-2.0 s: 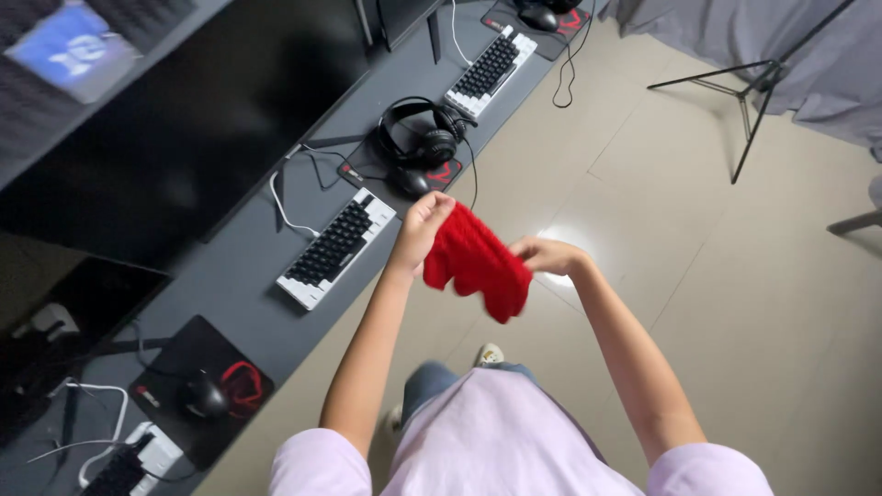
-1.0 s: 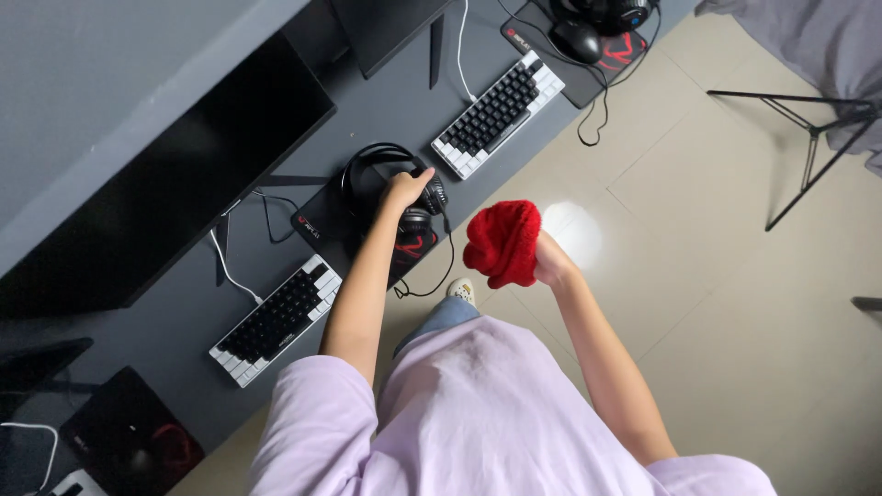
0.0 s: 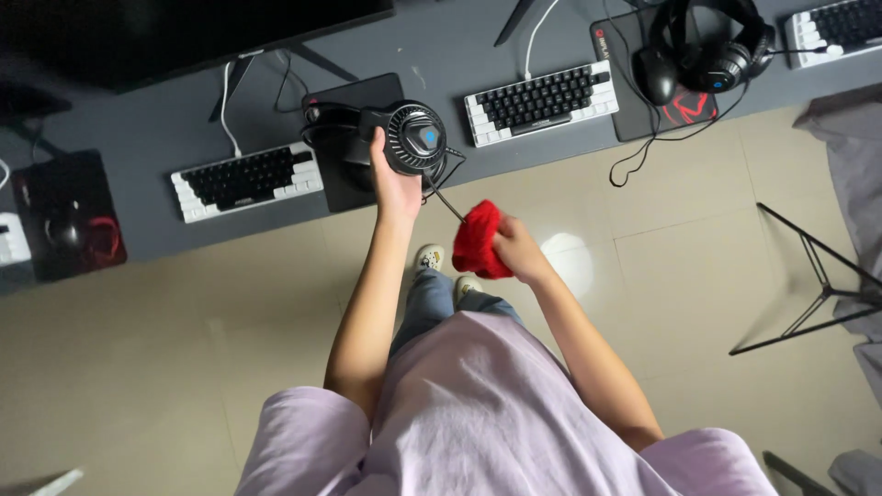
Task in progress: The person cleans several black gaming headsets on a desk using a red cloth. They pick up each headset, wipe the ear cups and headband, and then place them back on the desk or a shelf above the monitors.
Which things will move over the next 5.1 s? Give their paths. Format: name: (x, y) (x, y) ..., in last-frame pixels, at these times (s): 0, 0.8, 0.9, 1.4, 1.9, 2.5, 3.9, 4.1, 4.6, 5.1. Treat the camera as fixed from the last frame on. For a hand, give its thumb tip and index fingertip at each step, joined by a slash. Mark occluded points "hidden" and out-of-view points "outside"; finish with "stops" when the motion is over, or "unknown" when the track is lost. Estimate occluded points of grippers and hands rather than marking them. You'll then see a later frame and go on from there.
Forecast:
red cloth: (477, 240) (435, 188) (441, 203) (432, 193) (453, 226) (487, 237) (461, 216) (467, 235) (445, 249) (446, 273)
black gaming headset: (386, 138) (366, 172) (378, 179) (392, 151) (402, 198) (406, 244) (399, 180) (407, 182) (400, 169) (432, 198)
left hand: (374, 134)/(397, 120) (372, 165)/(404, 151) (382, 166)/(409, 150) (403, 172)/(433, 164) (430, 240)/(442, 219) (419, 263)/(436, 244) (404, 193)/(425, 178) (420, 200)/(431, 183) (442, 212)/(419, 188) (440, 237)/(421, 228)
right hand: (486, 233)/(474, 219) (451, 241)/(420, 224) (443, 224)/(431, 190) (439, 235)/(417, 202) (468, 131)/(454, 112) (458, 196)/(452, 178) (469, 195)/(461, 161) (474, 173)/(453, 165) (455, 205)/(436, 197) (427, 208)/(418, 196)

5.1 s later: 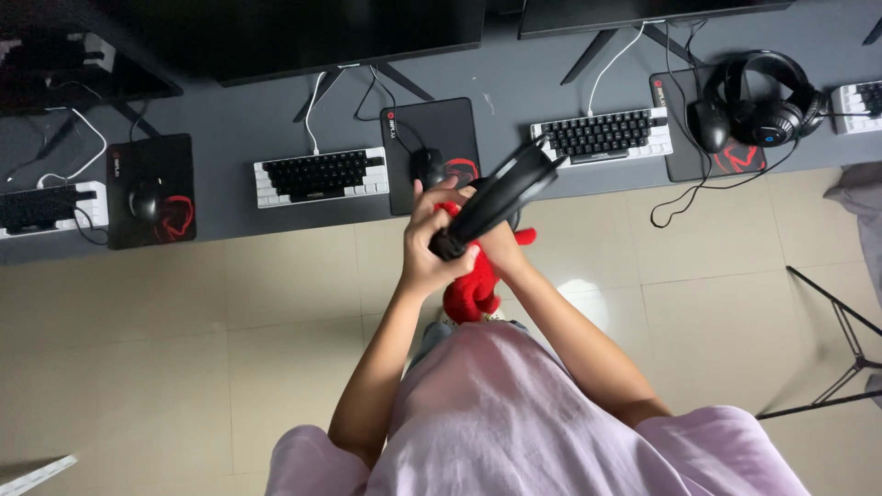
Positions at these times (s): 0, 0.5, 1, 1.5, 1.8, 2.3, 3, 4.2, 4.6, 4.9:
red cloth: (473, 282) (470, 246) (512, 254) (521, 238) (525, 202) (481, 225) (487, 228) (504, 195) (493, 207) (507, 193)
black gaming headset: (496, 200) (469, 167) (492, 188) (466, 194) (448, 170) (480, 144) (463, 161) (475, 190) (473, 222) (473, 229)
left hand: (474, 246)/(456, 236) (449, 218)/(439, 193) (435, 198)/(444, 193) (424, 209)/(456, 205) (408, 197)/(425, 186) (431, 197)/(430, 177) (406, 191)/(422, 177) (476, 220)/(461, 203) (480, 245)/(468, 205) (492, 247)/(481, 211)
right hand: (459, 217)/(450, 206) (453, 278)/(460, 237) (546, 190)/(520, 187) (563, 180)/(530, 175) (581, 194)/(544, 167) (459, 209)/(444, 181) (469, 242)/(457, 213) (481, 235)/(476, 203) (487, 228)/(478, 204) (494, 226)/(483, 201)

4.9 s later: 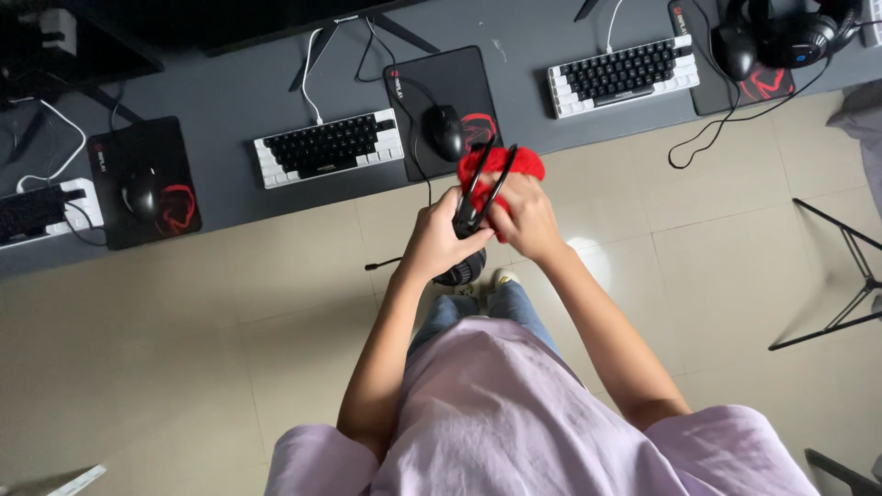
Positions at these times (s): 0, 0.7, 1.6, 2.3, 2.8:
red cloth: (502, 174) (504, 188) (530, 167) (492, 243) (497, 233)
black gaming headset: (469, 214) (473, 210) (464, 181) (434, 156) (416, 130)
left hand: (489, 232)/(476, 194) (489, 221)/(488, 202) (460, 169)/(445, 141) (416, 113)/(413, 100) (463, 122)/(412, 79)
right hand: (490, 209)/(478, 183) (508, 177)/(500, 167) (554, 142)/(535, 132) (496, 216)/(498, 202) (501, 236)/(502, 216)

